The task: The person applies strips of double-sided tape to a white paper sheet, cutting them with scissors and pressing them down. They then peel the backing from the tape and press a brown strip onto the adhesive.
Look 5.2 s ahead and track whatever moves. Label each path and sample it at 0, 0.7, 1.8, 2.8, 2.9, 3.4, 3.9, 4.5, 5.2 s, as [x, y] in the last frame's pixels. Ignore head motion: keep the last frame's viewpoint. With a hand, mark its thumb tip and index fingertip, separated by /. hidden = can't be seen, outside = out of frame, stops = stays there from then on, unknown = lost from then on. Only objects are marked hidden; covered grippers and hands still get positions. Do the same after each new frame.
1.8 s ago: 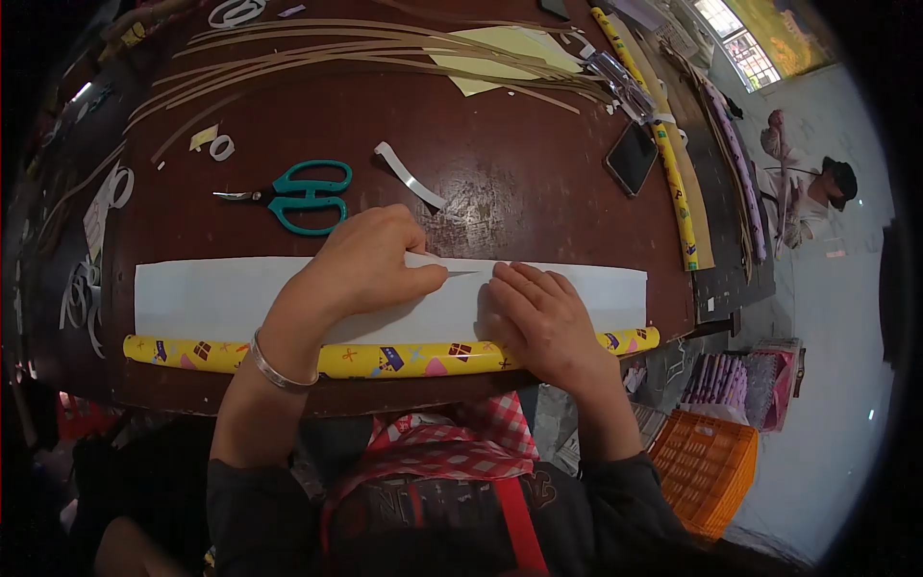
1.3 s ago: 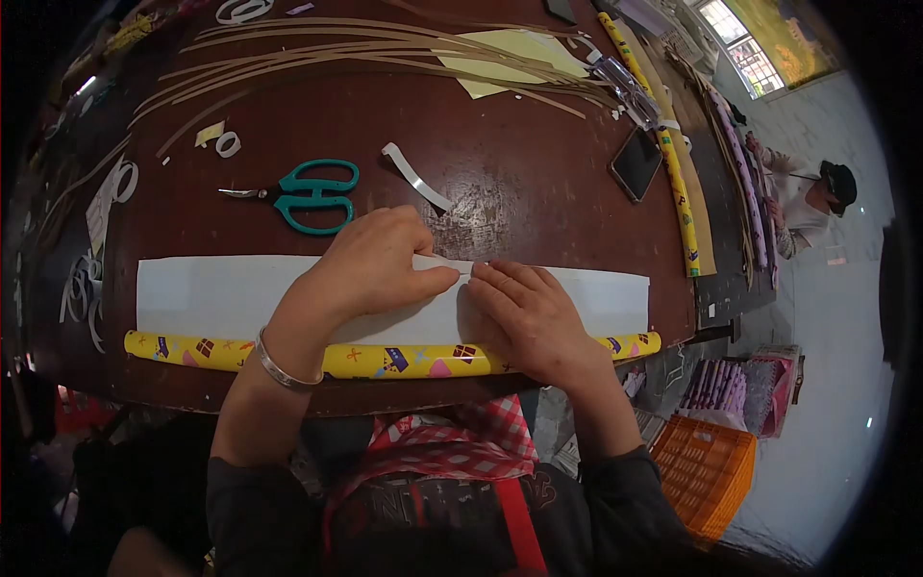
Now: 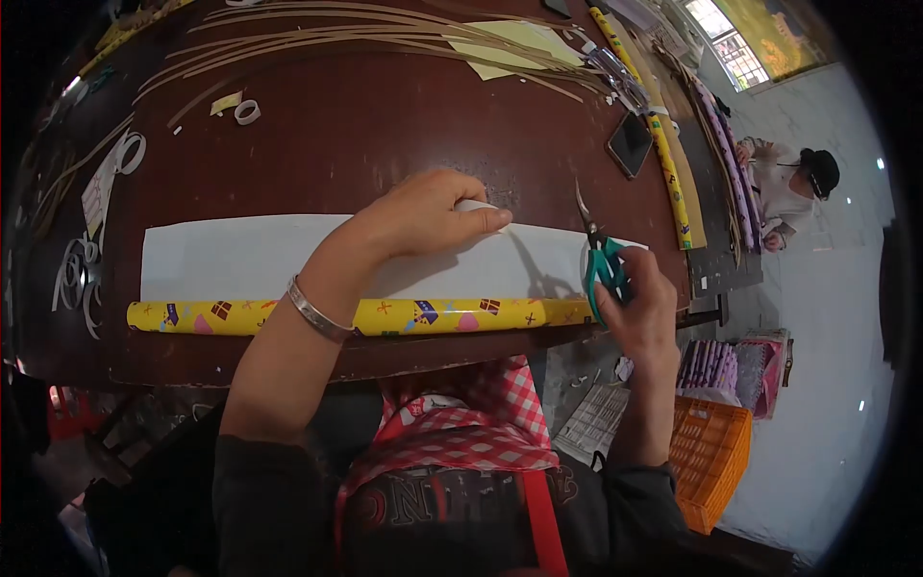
teal-handled scissors: [600, 257] [544, 297] [544, 297] [503, 147] [505, 148] stops
white double-sided tape roll: [475, 208] [485, 202] [485, 203] [479, 184] [481, 188] [484, 199] [549, 207] [541, 215] [540, 215]
left hand: [504, 221]/[470, 224] [519, 216]/[483, 221] [485, 192]/[471, 195] [499, 186]/[470, 203] [506, 194]/[473, 205] [506, 217]/[480, 204] [479, 235]/[477, 229] stops
right hand: [596, 283]/[619, 254] [544, 321]/[569, 287] [547, 325]/[572, 291] [519, 171]/[531, 150] [526, 176]/[533, 151] [502, 215]/[506, 189] [551, 222]/[564, 216] stops

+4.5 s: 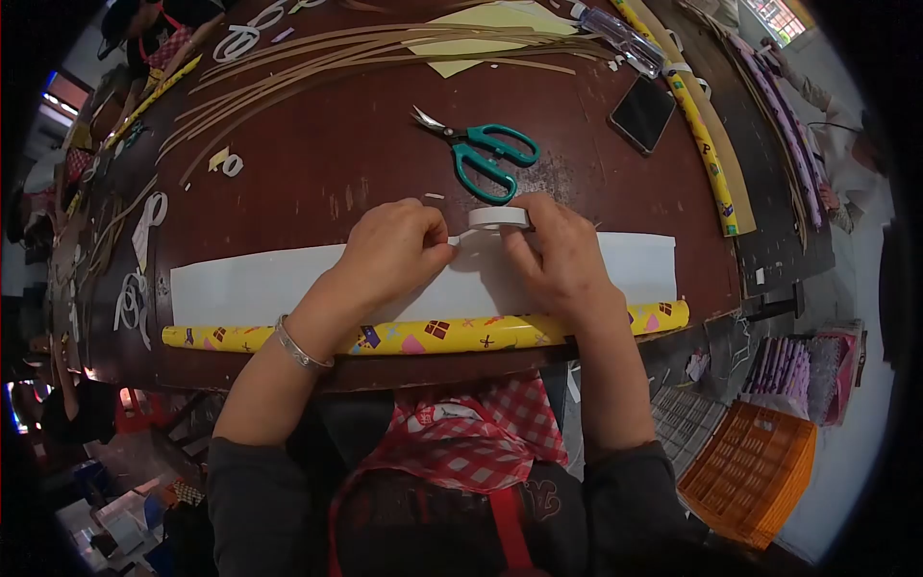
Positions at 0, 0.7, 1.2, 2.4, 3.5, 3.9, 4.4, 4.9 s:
left hand: [445, 252]/[432, 246] [442, 245]/[431, 244] [448, 247]/[433, 242] [450, 249]/[442, 241] [445, 243]/[433, 243] [441, 242]/[431, 242] [437, 242]/[429, 243] [436, 266]/[451, 253]

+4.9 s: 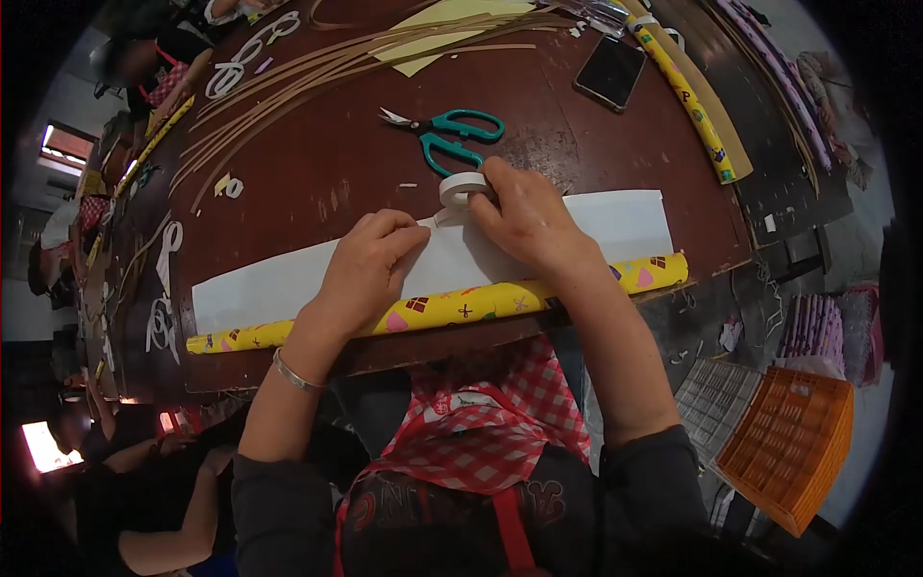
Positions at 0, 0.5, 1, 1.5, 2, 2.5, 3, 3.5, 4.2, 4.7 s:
teal-handled scissors: [446, 134] [446, 134] [446, 134] [446, 134] [446, 134] [446, 134] [453, 119] [482, 175] [435, 304] [414, 301]
left hand: [414, 249]/[425, 234] [410, 246]/[417, 234] [419, 238]/[420, 228] [417, 229]/[412, 228] [410, 228]/[404, 229] [416, 228]/[411, 222] [399, 229]/[405, 221] [388, 218]/[399, 209] stops
right hand: [475, 196]/[489, 188] [475, 196]/[488, 189] [478, 194]/[491, 189] [478, 187]/[488, 179] [483, 181]/[497, 177] [474, 150]/[481, 131] [466, 134]/[465, 101] [492, 204]/[506, 155] [445, 329]/[468, 305] [414, 321]/[449, 300]

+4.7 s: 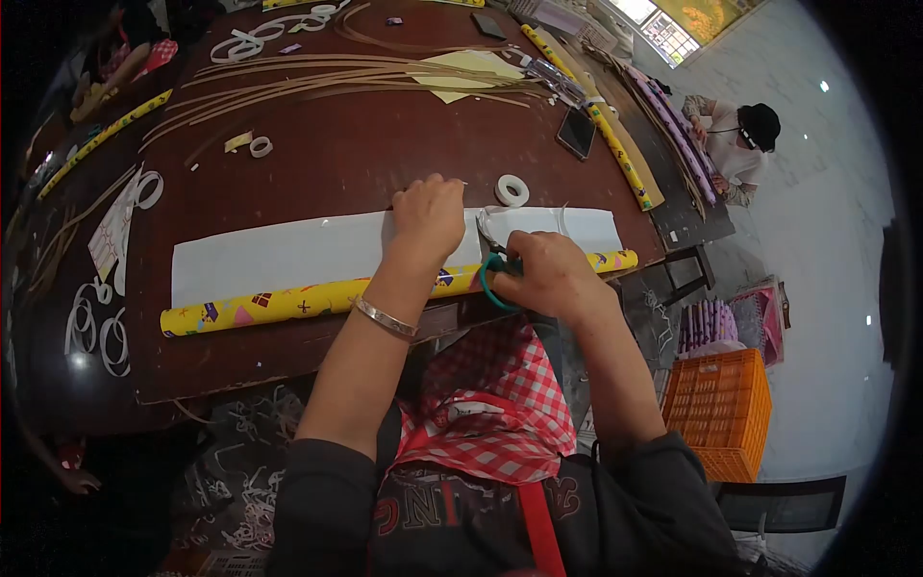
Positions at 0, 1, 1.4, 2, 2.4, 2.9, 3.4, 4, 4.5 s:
teal-handled scissors: [495, 263] [484, 259] [490, 257] [516, 207] [501, 140] [510, 142] stops
left hand: [447, 204]/[450, 199] [449, 207]/[452, 203] [448, 205]/[452, 203] [445, 207]/[453, 210] [455, 211]/[453, 213] [467, 216]/[462, 215] stops
right hand: [499, 276]/[520, 262] [483, 272]/[504, 259] [492, 273]/[506, 257] [526, 224]/[530, 204] [517, 150]/[510, 137] [525, 236]/[520, 221] [513, 267]/[514, 250] stops

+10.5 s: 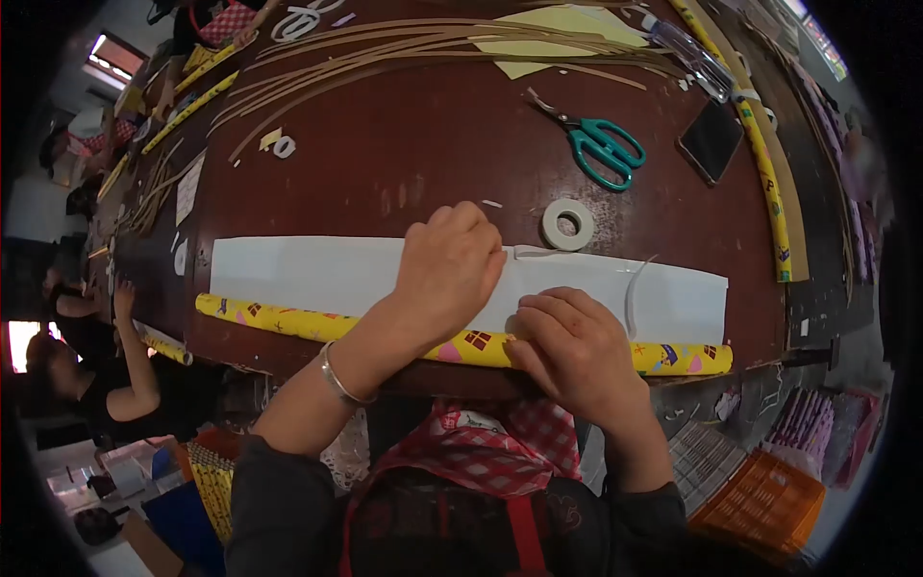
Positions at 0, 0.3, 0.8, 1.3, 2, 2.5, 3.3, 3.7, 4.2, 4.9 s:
white double-sided tape roll: [567, 225] [567, 225] [567, 225] [567, 225] [567, 225] [588, 211] [493, 213] [478, 222] [436, 231] [413, 225]
long curled white tape backing strip: hidden hidden [359, 226] [280, 223] [302, 210] stops
left hand: [494, 254]/[486, 251] [481, 252]/[476, 248] [314, 209]/[308, 210] [222, 211]/[220, 215] [497, 203]/[500, 189] [578, 235]/[560, 212] [478, 212]/[500, 209] [465, 223]/[479, 187] [459, 249]/[461, 206] [395, 256]/[406, 227]
right hand: [517, 346]/[524, 321] [515, 344]/[524, 323] [517, 345]/[526, 319] [518, 343]/[522, 320] [515, 340]/[523, 326] [515, 344]/[526, 325] [511, 347]/[522, 331] [511, 334]/[525, 287] [511, 341]/[519, 286] unknown

